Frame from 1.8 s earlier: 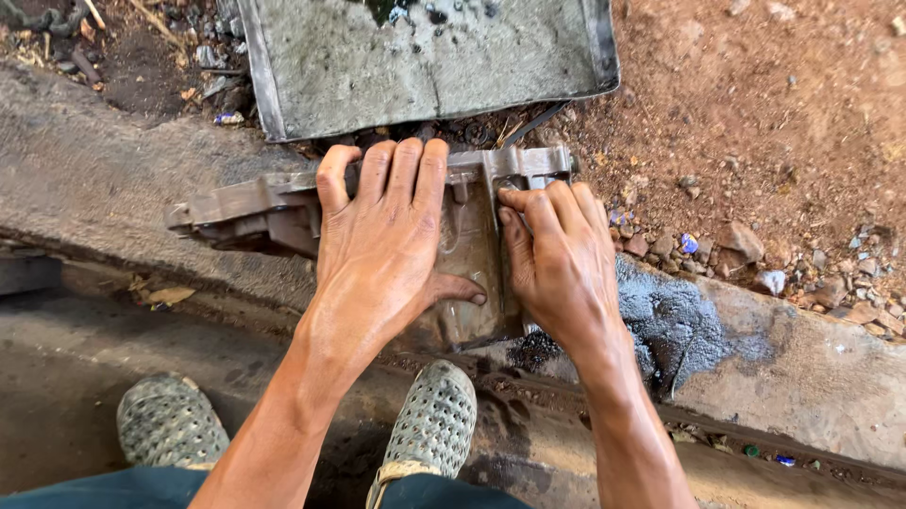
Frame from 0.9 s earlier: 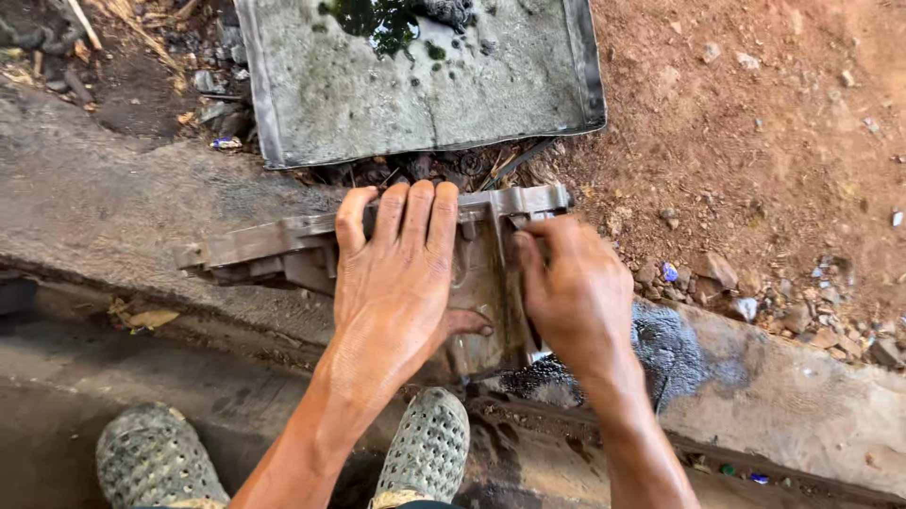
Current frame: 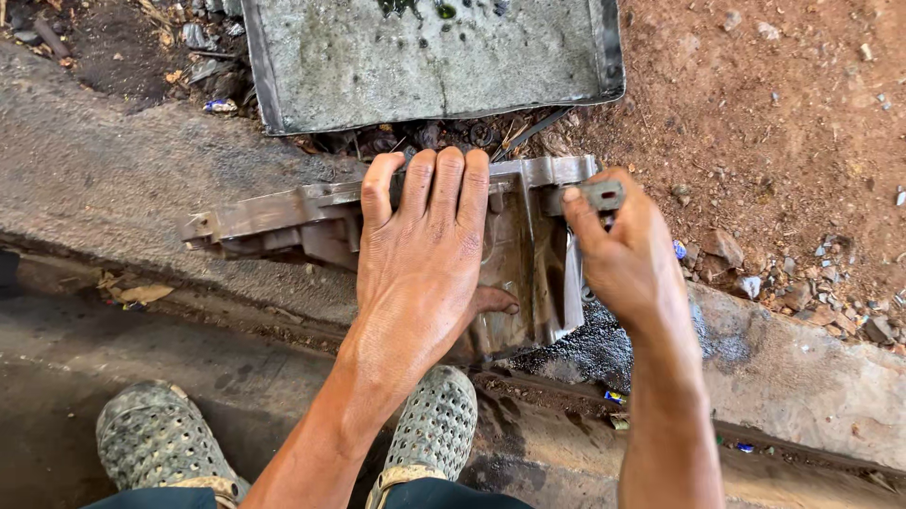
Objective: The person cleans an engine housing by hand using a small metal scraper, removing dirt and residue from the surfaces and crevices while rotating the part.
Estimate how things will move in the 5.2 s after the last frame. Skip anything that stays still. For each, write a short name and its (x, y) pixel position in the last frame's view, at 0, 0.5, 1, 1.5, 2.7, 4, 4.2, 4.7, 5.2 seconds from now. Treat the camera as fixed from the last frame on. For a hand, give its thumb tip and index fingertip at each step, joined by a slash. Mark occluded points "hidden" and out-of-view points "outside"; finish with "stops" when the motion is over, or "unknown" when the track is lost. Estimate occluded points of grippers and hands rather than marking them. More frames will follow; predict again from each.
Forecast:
cast metal engine housing: (425, 240) (426, 239) (425, 243) (425, 239) (427, 239) (429, 254) (425, 259) (427, 245) (427, 242)
small flat metal scraper: (587, 198) (568, 191) (580, 222) (588, 206) (572, 246) (578, 175) (518, 177) (543, 164) (622, 166)
left hand: (507, 309)/(477, 149) (509, 288)/(477, 151) (502, 297)/(474, 150) (507, 292)/(473, 149) (497, 298)/(466, 148) (435, 293)/(439, 161) (452, 257)/(443, 176) (452, 249)/(431, 169) (442, 237)/(429, 153)
right hand: (573, 191)/(580, 217) (558, 197)/(556, 201) (559, 211)/(558, 218) (571, 208)/(574, 226) (556, 240)/(560, 245) (571, 174)/(569, 189) (518, 188)/(516, 199) (538, 165)/(539, 172) (617, 167)/(619, 174)

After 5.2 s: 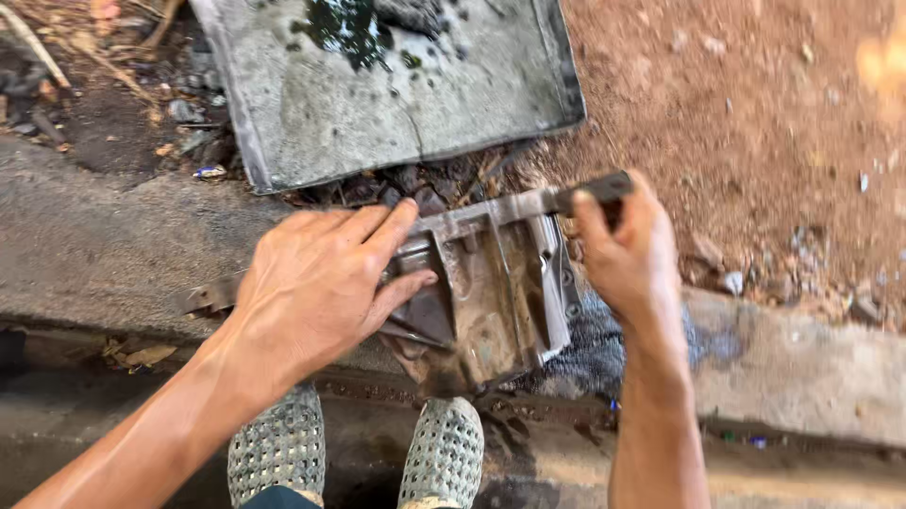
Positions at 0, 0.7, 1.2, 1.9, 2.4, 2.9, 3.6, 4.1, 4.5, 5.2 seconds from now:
cast metal engine housing: (411, 290) (417, 290) (416, 293) (421, 278) (417, 275) (413, 279) (431, 269) (427, 276) (365, 269) (223, 262)
small flat metal scraper: (587, 192) (543, 207) (561, 194) (555, 222) (554, 231) (559, 244) (571, 312) (614, 282) (558, 255) (400, 233)
left hand: (424, 284)/(403, 206) (458, 316)/(442, 207) (457, 311)/(441, 203) (517, 304)/(487, 174) (513, 306)/(488, 172) (515, 310)/(487, 174) (519, 304)/(488, 171) (460, 265)/(373, 232) (384, 231)/(290, 229) (360, 345)/(266, 145)
right hand: (582, 195)/(586, 200) (534, 210)/(534, 218) (551, 194)/(549, 201) (546, 224)/(544, 224) (538, 234)/(532, 228) (539, 246)/(542, 236) (551, 318)/(548, 313) (605, 293)/(597, 289) (557, 259)/(546, 244) (392, 253)/(384, 241)

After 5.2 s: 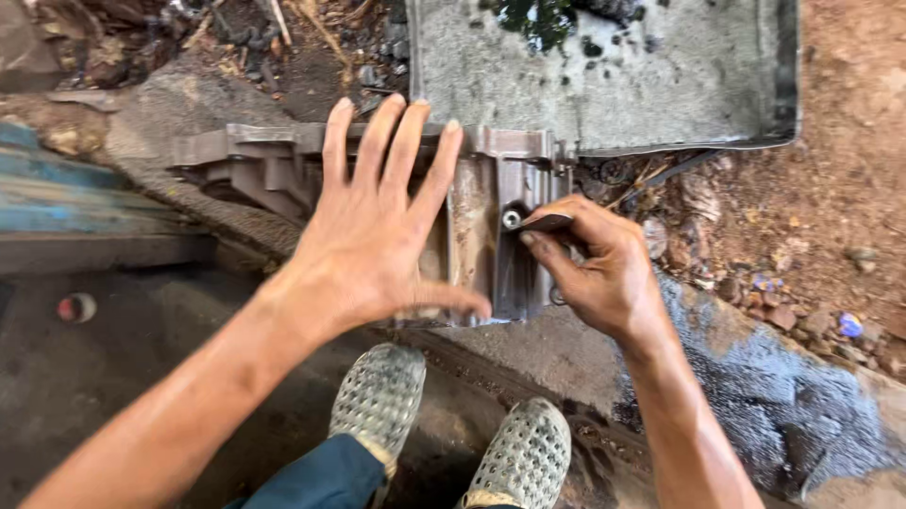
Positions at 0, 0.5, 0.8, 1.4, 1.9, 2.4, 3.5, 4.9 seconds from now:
cast metal engine housing: (396, 209) (381, 202) (374, 199) (384, 190) (374, 193) (383, 189) (377, 187) (384, 181)
small flat metal scraper: (542, 223) (518, 265) (519, 293) (533, 267) (539, 279) (543, 278) (546, 276) (541, 289)
left hand: (481, 313)/(452, 121) (454, 323)/(427, 116) (450, 317)/(421, 113) (453, 314)/(427, 115) (455, 317)/(423, 108) (457, 311)/(435, 109) (459, 316)/(430, 104) (442, 320)/(458, 115)
right hand: (530, 240)/(525, 227) (516, 269)/(506, 259) (512, 277)/(503, 272) (534, 259)/(528, 255) (525, 290)/(520, 277) (538, 277)/(531, 265) (526, 286)/(545, 247) (515, 292)/(552, 267)

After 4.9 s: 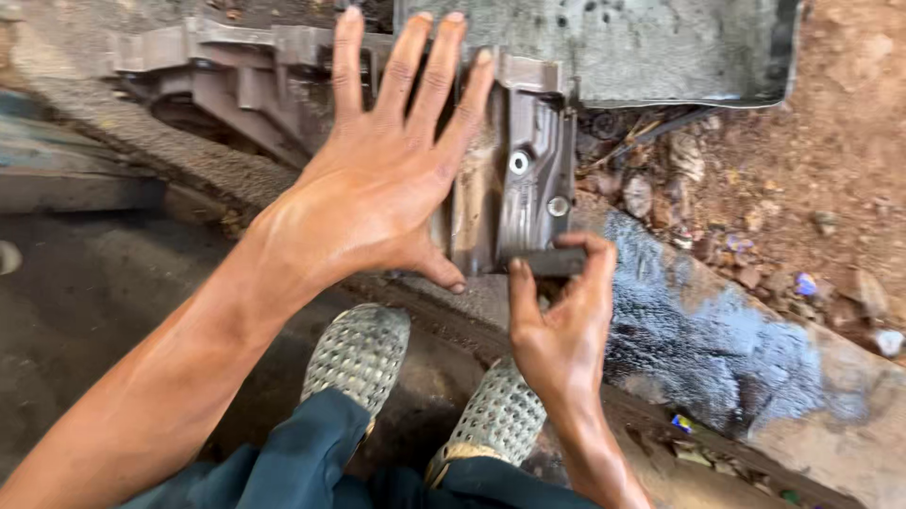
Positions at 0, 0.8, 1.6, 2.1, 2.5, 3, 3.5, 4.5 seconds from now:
cast metal engine housing: (379, 139) (358, 156) (360, 160) (366, 157) (369, 156) (370, 157) (366, 154) (342, 155)
small flat metal scraper: (545, 263) (496, 194) (506, 218) (520, 220) (508, 230) (490, 221) (507, 279) (549, 172)
left hand: (440, 296)/(470, 63) (401, 208)/(479, 58) (448, 232)/(424, 39) (452, 237)/(423, 39) (448, 232)/(425, 42) (453, 235)/(427, 42) (450, 246)/(420, 44) (463, 271)/(442, 38)
right hand: (517, 266)/(558, 239) (484, 215)/(501, 170) (504, 225)/(513, 172) (501, 232)/(529, 205) (501, 247)/(513, 220) (512, 273)/(499, 226) (504, 296)/(502, 268) (536, 196)/(542, 202)

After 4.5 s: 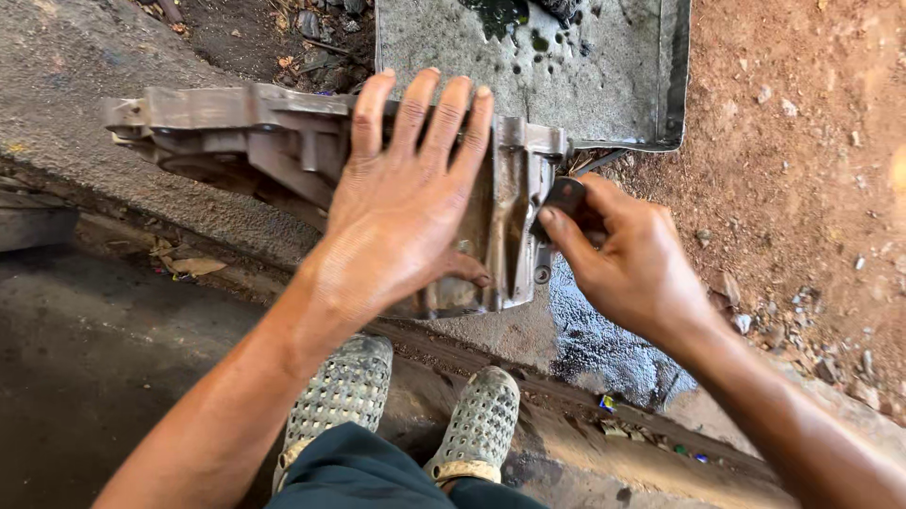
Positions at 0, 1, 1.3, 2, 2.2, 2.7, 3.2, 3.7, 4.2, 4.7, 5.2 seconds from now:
cast metal engine housing: (371, 187) (384, 180) (390, 190) (402, 167) (417, 169) (413, 159) (401, 153) (407, 166) (416, 162) (458, 155) (478, 156)
small flat metal scraper: (559, 202) (554, 258) (543, 236) (553, 219) (548, 259) (561, 180) (551, 216) (570, 169) (575, 218) (551, 167) (554, 185)
left hand: (481, 290)/(478, 87) (482, 278)/(483, 95) (484, 280)/(486, 97) (522, 146)/(514, 82) (509, 146)/(515, 86) (505, 141)/(514, 82) (502, 138)/(511, 73) (497, 141)/(511, 80) (501, 135)/(511, 76) (515, 132)/(525, 76) (519, 142)/(532, 85)
right hand: (551, 223)/(550, 227) (530, 265)/(531, 268) (532, 243)/(532, 245) (536, 232)/(531, 247) (540, 259)/(530, 264) (552, 186)/(553, 189) (537, 217)/(536, 208) (560, 182)/(553, 191) (565, 229)/(570, 219) (549, 177)/(555, 175) (556, 180)/(554, 182)

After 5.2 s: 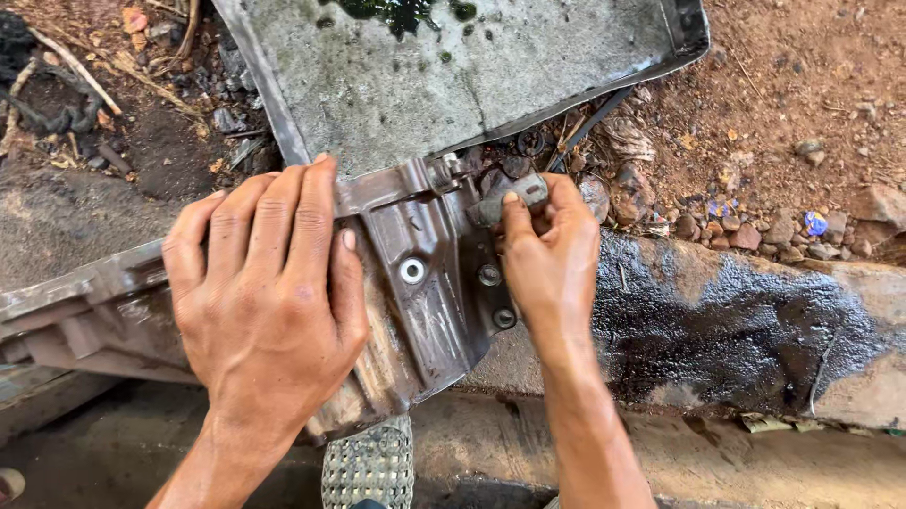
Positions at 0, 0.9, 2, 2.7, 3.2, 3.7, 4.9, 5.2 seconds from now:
cast metal engine housing: (255, 304) (249, 301) (276, 302) (271, 299) (267, 307) (266, 307) (258, 299) (257, 309)
small flat metal scraper: (508, 201) (502, 247) hidden hidden hidden hidden (506, 363) (538, 331)
left hand: (344, 234)/(323, 161) (340, 226)/(318, 156) (344, 233)/(314, 150) (339, 232)/(312, 150) (340, 236)/(310, 156) (340, 233)/(312, 149) (336, 233)/(308, 153) (340, 225)/(304, 151)
right hand: (508, 195)/(509, 195) (509, 249)/(507, 255) (516, 353)/(493, 307) (504, 341)/(483, 298) (499, 308)/(480, 274) (507, 311)/(490, 289) (516, 363)/(515, 346) (521, 345)/(523, 354)

